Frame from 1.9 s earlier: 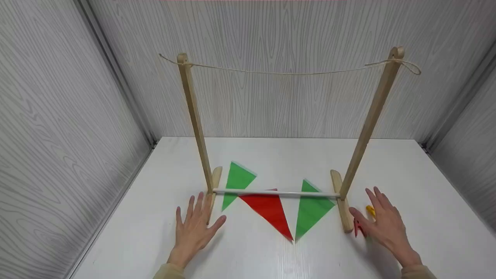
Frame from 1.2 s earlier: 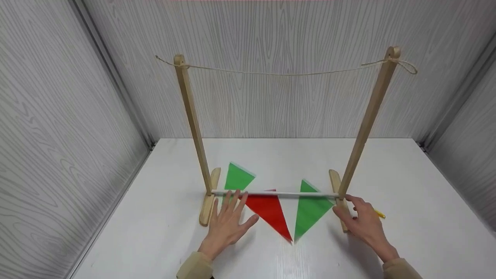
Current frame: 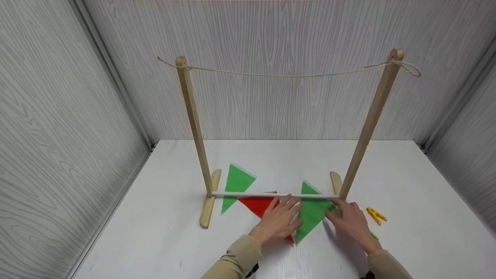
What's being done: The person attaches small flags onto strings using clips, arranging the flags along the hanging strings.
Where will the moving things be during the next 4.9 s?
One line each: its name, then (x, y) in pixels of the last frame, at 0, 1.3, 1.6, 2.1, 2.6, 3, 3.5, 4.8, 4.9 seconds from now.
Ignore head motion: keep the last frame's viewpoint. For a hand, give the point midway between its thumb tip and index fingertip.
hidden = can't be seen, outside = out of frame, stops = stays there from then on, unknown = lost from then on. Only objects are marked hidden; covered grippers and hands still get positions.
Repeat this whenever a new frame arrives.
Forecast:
green triangular flag: (311, 210) (311, 217) (311, 220) (311, 221) (313, 223) (326, 221) (322, 221) (318, 222) (318, 222)
left hand: (298, 208) (296, 222) (297, 223) (299, 221) (300, 213) (293, 199) (292, 194) stops
right hand: (325, 204) (323, 205) (323, 204) (322, 209) (323, 210) (328, 205) (323, 202) (341, 194) (348, 193)

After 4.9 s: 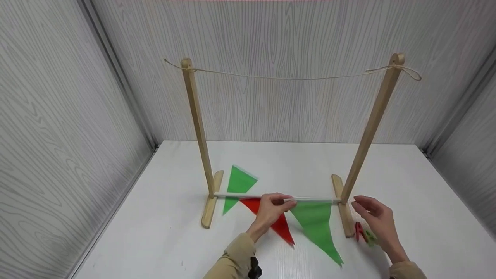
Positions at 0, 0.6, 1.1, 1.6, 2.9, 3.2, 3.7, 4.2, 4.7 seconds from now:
green triangular flag: (319, 224) (318, 223) (318, 222) (319, 222) (320, 220) (321, 216) (323, 202) (325, 185) (331, 162)
yellow clothespin: (376, 218) (376, 218) (376, 218) (377, 218) (373, 207) (377, 197) (379, 180) (379, 154) (382, 123)
left hand: (292, 197) (291, 196) (292, 196) (292, 196) (292, 195) (294, 192) (296, 181) (297, 161) (302, 139)
right hand: (350, 196) (374, 206) (375, 209) (374, 215) (375, 200) (380, 190) (386, 175) (386, 147) (388, 115)

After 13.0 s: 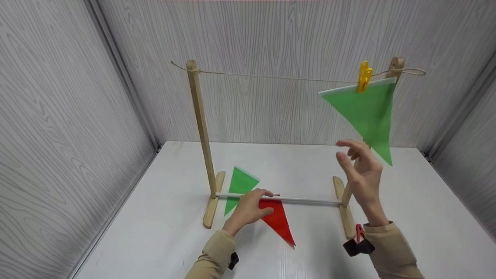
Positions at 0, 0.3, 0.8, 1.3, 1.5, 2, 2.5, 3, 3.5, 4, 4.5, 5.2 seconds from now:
left hand: (269, 199) (266, 207) (270, 214) (270, 215) (270, 215) (268, 208) (262, 211) (258, 213) (254, 210) (256, 208) (252, 198) (252, 199)
right hand: (333, 146) (301, 187) (288, 206) (282, 215) (281, 216) (281, 216) (281, 213) (280, 220) (280, 220) (281, 212) (281, 215) (289, 215)

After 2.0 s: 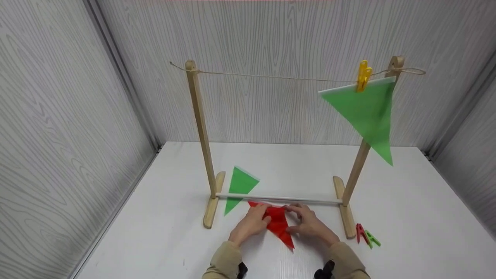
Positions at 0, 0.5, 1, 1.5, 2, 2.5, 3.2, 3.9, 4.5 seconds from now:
red triangular flag: (277, 220) (277, 221) (276, 222) (275, 220) (272, 215) (270, 214) (270, 218) (273, 221) (273, 222)
left hand: (268, 208) (263, 211) (258, 213) (254, 210) (256, 208) (252, 198) (252, 199) (255, 201) (255, 201)
right hand: (281, 216) (281, 212) (280, 220) (281, 220) (281, 212) (281, 215) (289, 215) (322, 213) (364, 216)

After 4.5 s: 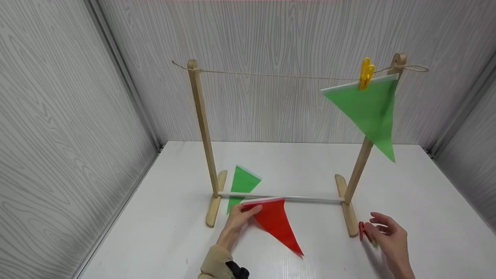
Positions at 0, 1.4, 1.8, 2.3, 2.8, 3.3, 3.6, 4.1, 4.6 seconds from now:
green clothespin: (374, 241) (374, 241) (374, 235) (376, 227) (370, 221) (361, 212) (349, 205) (338, 197) (331, 196)
right hand: (366, 214) (369, 231) (369, 232) (374, 226) (368, 217) (358, 209) (348, 203) (339, 195) (333, 192)

